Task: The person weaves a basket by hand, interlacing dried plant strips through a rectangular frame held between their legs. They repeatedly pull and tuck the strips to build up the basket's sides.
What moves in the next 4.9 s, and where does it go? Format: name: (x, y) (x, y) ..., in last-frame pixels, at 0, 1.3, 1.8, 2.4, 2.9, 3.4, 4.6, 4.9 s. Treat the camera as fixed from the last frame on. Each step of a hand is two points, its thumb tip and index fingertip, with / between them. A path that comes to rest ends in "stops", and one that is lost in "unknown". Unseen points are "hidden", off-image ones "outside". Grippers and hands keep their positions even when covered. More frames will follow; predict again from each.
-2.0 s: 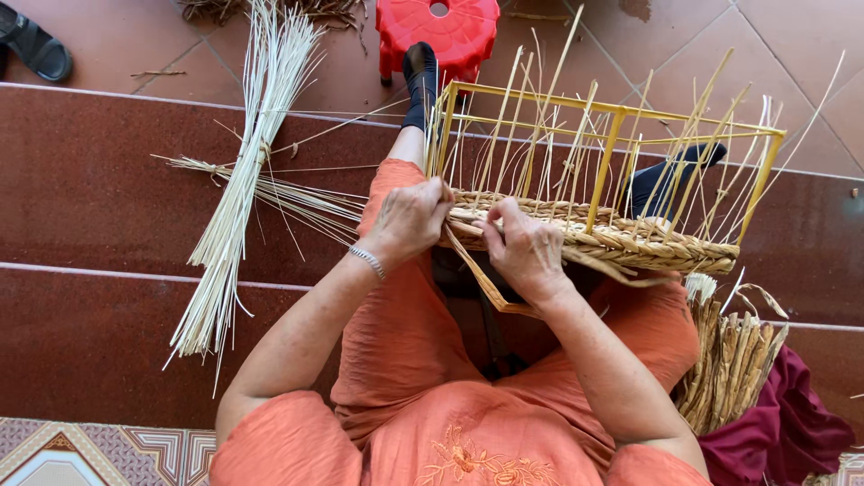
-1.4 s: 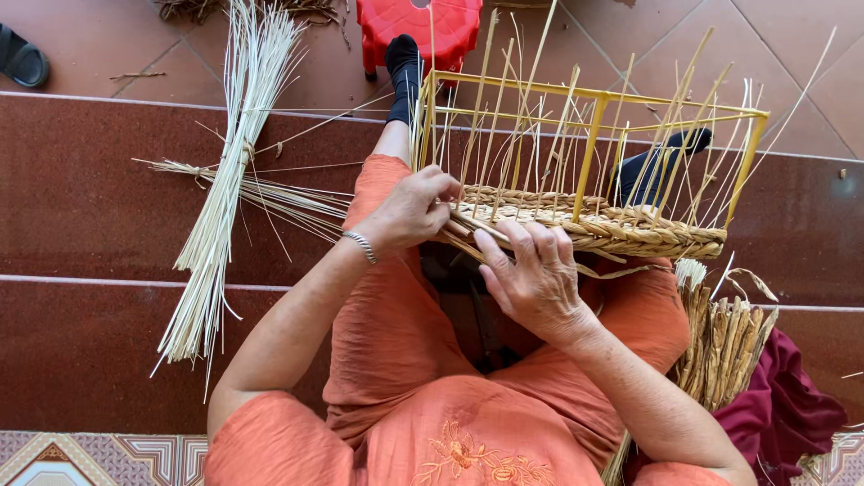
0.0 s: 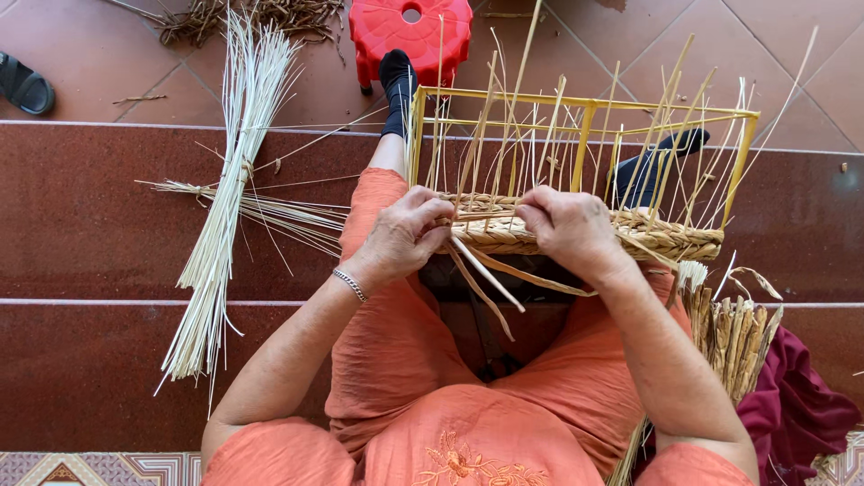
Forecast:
woven basket on yellow rectangular frame: (574, 189) (574, 189) (542, 182) (505, 167) (537, 179) (572, 191) stops
dried plant strip: hidden hidden hidden hidden (675, 218) (570, 249) (610, 231) (622, 211)
left hand: (447, 227)/(452, 209) (446, 224)/(437, 218) (409, 209)/(406, 203) (379, 203)/(369, 194) (412, 219)/(413, 210) (429, 248)/(431, 246) (456, 252)/(469, 223) (477, 227)/(472, 218)
right hand: (514, 209)/(523, 209) (470, 224)/(498, 225) (550, 271)/(565, 272) (672, 321)/(681, 327) (655, 209)/(652, 212) (456, 235)/(473, 234) (497, 221)/(489, 210) (505, 219)/(506, 218)

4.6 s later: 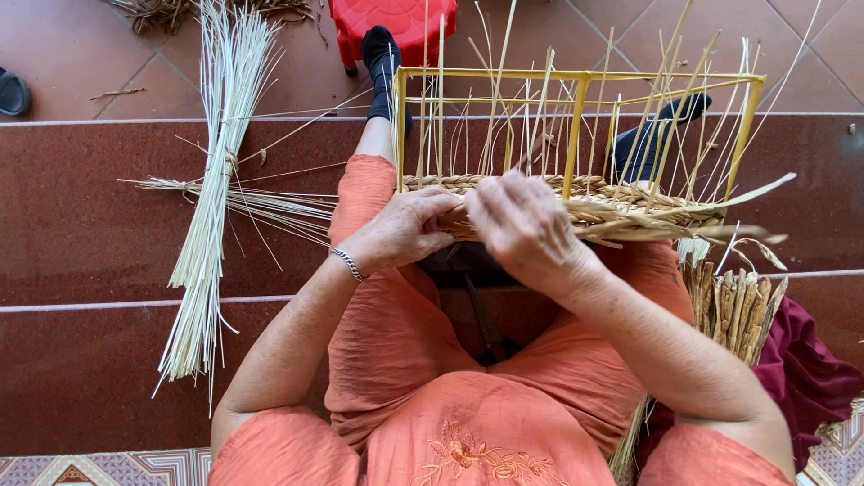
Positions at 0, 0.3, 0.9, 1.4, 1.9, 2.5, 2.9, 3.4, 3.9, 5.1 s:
woven basket on yellow rectangular frame: (567, 169) (565, 167) (562, 167) (560, 166) (559, 163) (555, 166) stops
dried plant strip: (607, 208) (620, 186) (598, 223) (601, 255) (624, 245) hidden hidden hidden hidden hidden
left hand: (451, 237)/(462, 207) (471, 210)/(465, 201) (451, 200)/(446, 194) (450, 197)/(457, 191) (455, 224)/(472, 200) (493, 223)/(479, 210) (471, 205)/(466, 199) (464, 199)/(458, 192) (466, 199)/(469, 191) (482, 215)/(480, 209)
right hand: (490, 204)/(481, 193) (499, 201)/(501, 200) (477, 214)/(508, 219) (509, 252)/(519, 230) (522, 217)/(530, 214) (523, 206)/(529, 216) (519, 205)/(526, 204) (489, 211)/(515, 208) (502, 249)/(501, 219) (503, 200)/(518, 202)

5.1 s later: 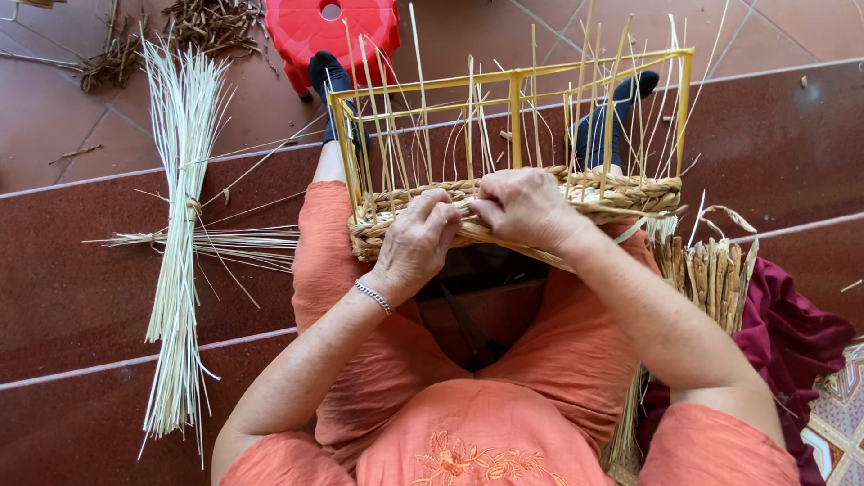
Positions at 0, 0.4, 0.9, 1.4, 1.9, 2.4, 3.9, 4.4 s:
woven basket on yellow rectangular frame: (510, 162) (501, 161) (451, 159) (450, 158) (496, 164) (507, 162) (507, 168) (499, 164)
dried plant strip: hidden hidden (689, 288) (703, 264) (554, 237) (537, 236) (637, 188) (587, 214)
left hand: (453, 221)/(450, 215) (441, 201)/(437, 198) (395, 203)/(393, 192) (393, 212)/(390, 199) (423, 229)/(426, 223) (439, 238)/(441, 235) (475, 231)/(459, 225) (458, 226)/(454, 219)
right hand: (473, 202)/(488, 202) (469, 217)/(486, 220) (709, 236)/(712, 237) (719, 231)/(714, 236) (480, 214)/(483, 207) (455, 224)/(466, 221) (506, 191)/(526, 199) (484, 209)/(506, 202)

